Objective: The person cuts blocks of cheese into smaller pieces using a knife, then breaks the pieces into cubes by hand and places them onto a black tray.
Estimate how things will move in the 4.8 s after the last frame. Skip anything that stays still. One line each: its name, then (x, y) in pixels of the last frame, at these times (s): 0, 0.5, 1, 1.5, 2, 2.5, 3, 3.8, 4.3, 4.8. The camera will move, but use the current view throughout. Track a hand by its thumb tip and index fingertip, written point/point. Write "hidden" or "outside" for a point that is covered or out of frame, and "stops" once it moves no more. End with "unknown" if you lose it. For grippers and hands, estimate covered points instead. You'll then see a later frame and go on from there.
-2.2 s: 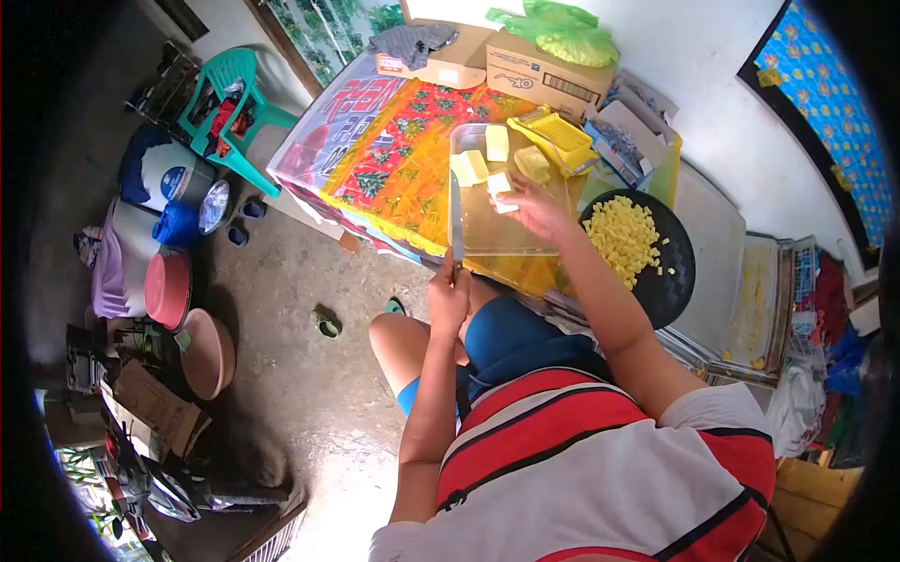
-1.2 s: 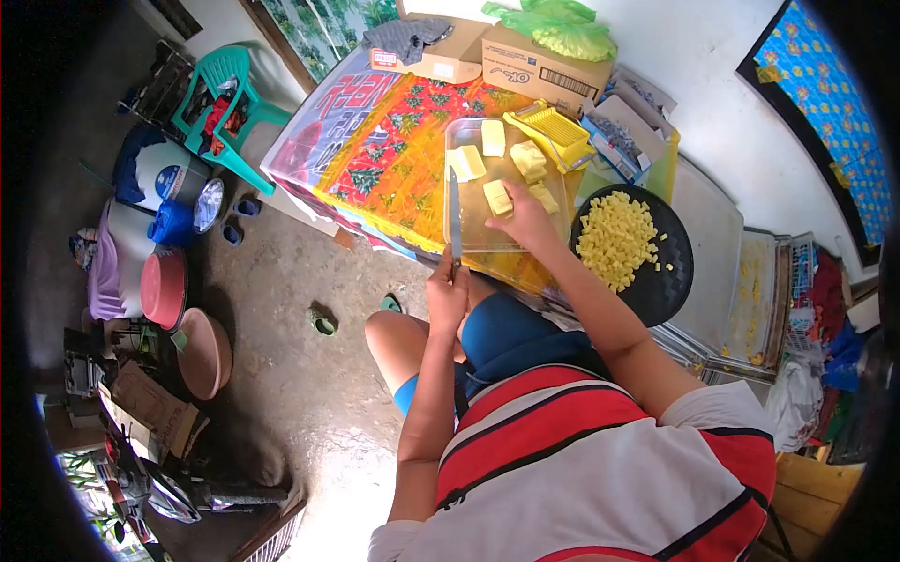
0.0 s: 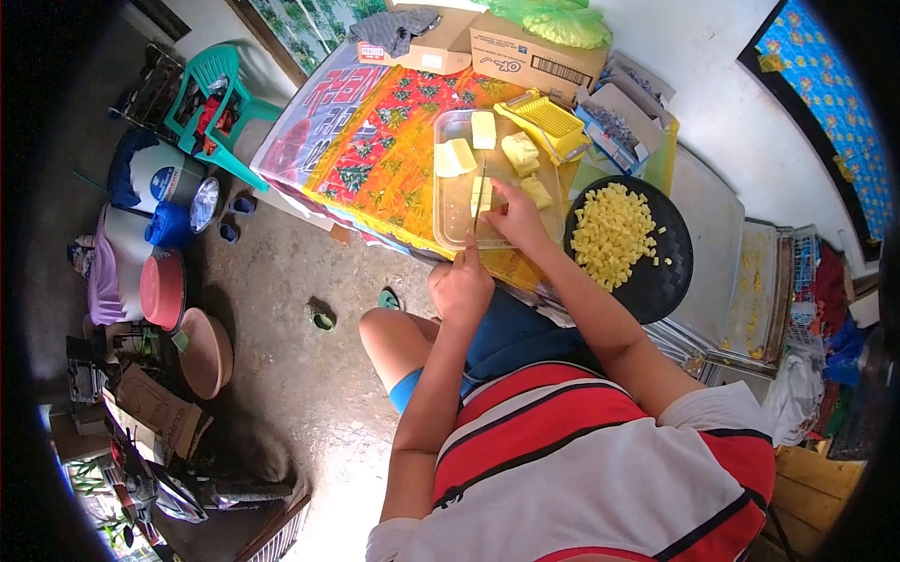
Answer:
kitchen knife with wooden handle: (475, 221) (478, 222) (477, 222) (478, 221) (478, 219) (477, 222) (478, 222) (486, 213) (493, 214) (493, 217)
pale yellow cheese block: (481, 195) (481, 196) (481, 196) (481, 197) (480, 197) (480, 197) (480, 197) (491, 183) (501, 177) (501, 179)
right hand: (485, 216)/(493, 181) (485, 216)/(491, 181) (483, 217)/(492, 181) (496, 212)/(493, 181) (503, 183)/(480, 165) (502, 185)/(480, 167) (505, 184)/(479, 169) (510, 156)/(489, 161) (506, 144)/(495, 154) (506, 144)/(495, 155)

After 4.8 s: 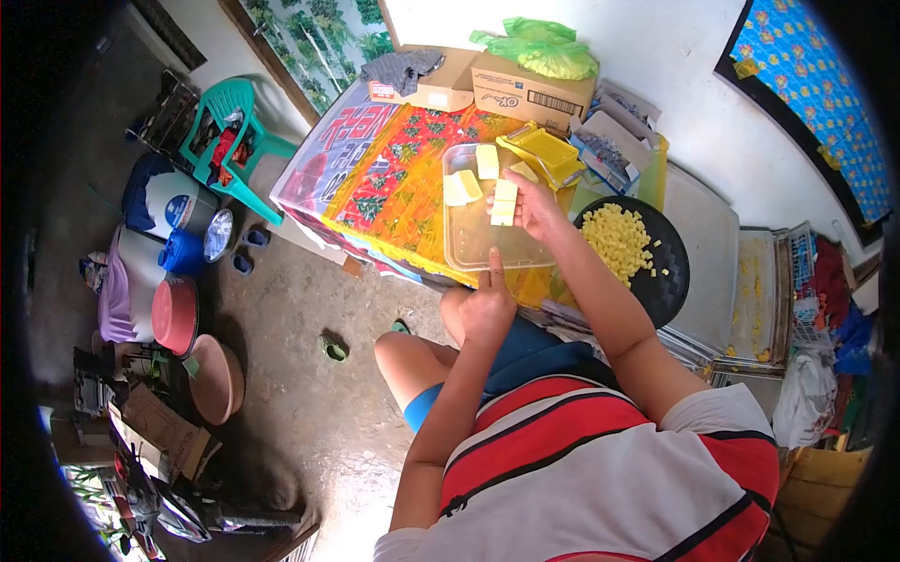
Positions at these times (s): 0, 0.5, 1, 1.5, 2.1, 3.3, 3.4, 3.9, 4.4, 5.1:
kitchen knife with wooden handle: (498, 236) (496, 238) (495, 235) (496, 237) (496, 247) (495, 252) (496, 248) (485, 249) (484, 236) (441, 180)
pale yellow cheese block: (503, 202) (503, 207) (503, 203) (502, 208) (501, 214) (496, 218) (489, 221) (480, 222) (498, 209) (498, 232)
left hand: (499, 287)/(491, 251) (494, 289)/(488, 254) (492, 289)/(486, 251) (491, 286)/(487, 252) (495, 277)/(490, 252) (496, 282)/(489, 260) (497, 280)/(491, 260) (486, 278)/(483, 255) (483, 273)/(486, 251) (436, 209)/(432, 187)
right hand: (507, 170)/(498, 181) (509, 173)/(496, 186) (512, 164)/(494, 184) (511, 168)/(495, 190) (500, 196)/(494, 200) (492, 220)/(489, 209) (496, 221)/(493, 211) (501, 229)/(519, 198) (500, 201)/(493, 193) (498, 250)/(504, 210)

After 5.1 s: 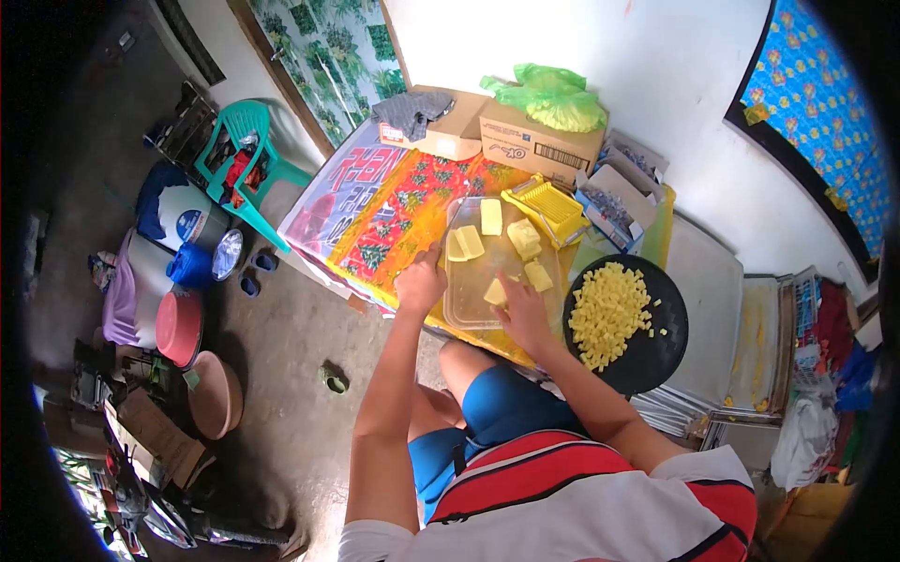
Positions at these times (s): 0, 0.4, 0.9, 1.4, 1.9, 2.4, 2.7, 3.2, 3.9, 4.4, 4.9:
kitchen knife with wooden handle: (444, 233) (442, 223) (472, 271) (432, 263) (449, 220) (454, 218) (441, 236) stops
left hand: (436, 267)/(433, 244) (431, 249)/(431, 227) (435, 305)/(448, 279) (413, 294)/(416, 271) (437, 234)/(439, 216) (436, 230)/(435, 211) (471, 293)/(467, 280) (470, 315)/(469, 299) (479, 349)/(480, 345) (480, 347)/(482, 337) (485, 351)/(485, 338)
right hand: (495, 311)/(503, 272) (486, 318)/(501, 277) (512, 240)/(511, 217) (524, 261)/(520, 254) (514, 282)/(515, 269) (519, 280)/(520, 266) (513, 286)/(520, 270) (502, 295)/(513, 271) (513, 311)/(517, 294) (512, 310)/(514, 297) (512, 311)/(513, 302)

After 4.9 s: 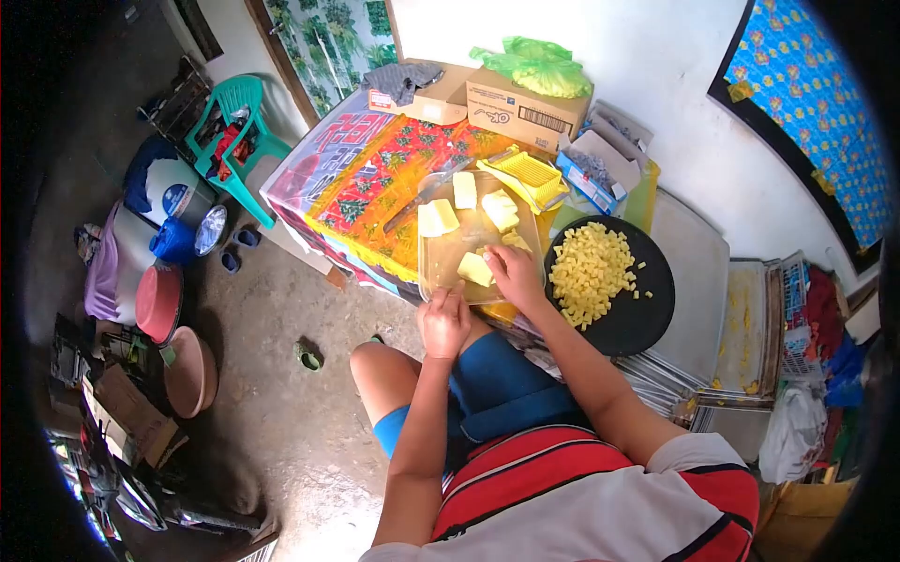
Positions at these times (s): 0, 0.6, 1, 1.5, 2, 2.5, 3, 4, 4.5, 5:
left hand: (460, 299)/(460, 285) (474, 289)/(466, 249) (470, 275)/(466, 256) (457, 262)/(463, 256) (459, 268)/(467, 259) (464, 275)/(467, 261) (465, 276)/(469, 262) (468, 278)/(471, 261) (470, 283)/(476, 264) (472, 283)/(477, 265)
right hand: (490, 257)/(491, 250) (503, 247)/(507, 229) (496, 251)/(500, 230) (477, 263)/(479, 234) (477, 268)/(480, 237) (478, 273)/(481, 241) stops

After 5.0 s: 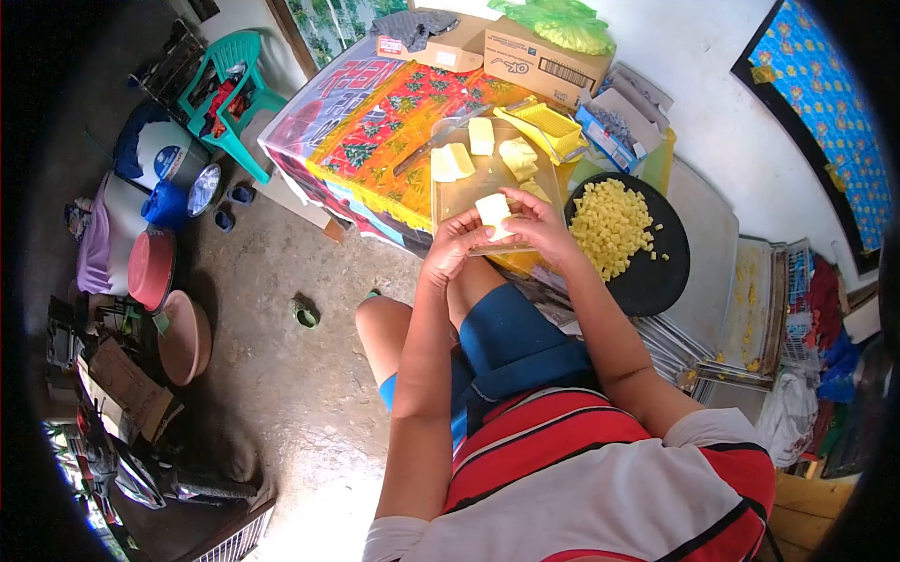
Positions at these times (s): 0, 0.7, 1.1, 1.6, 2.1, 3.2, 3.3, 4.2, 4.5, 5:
left hand: (493, 228)/(498, 210) (493, 228)/(498, 211) (490, 225)/(496, 215) (489, 225)/(496, 215) (484, 217)/(494, 215) (474, 208)/(484, 205) (474, 213)/(481, 204) (490, 227)/(493, 205) (487, 223)/(493, 206) (488, 224)/(495, 214)
right hand: (505, 223)/(500, 192) (506, 220)/(500, 193) (506, 223)/(500, 199) (500, 228)/(498, 197) (504, 228)/(498, 200) (485, 227)/(484, 201) (486, 224)/(485, 199) (497, 218)/(494, 199) stops

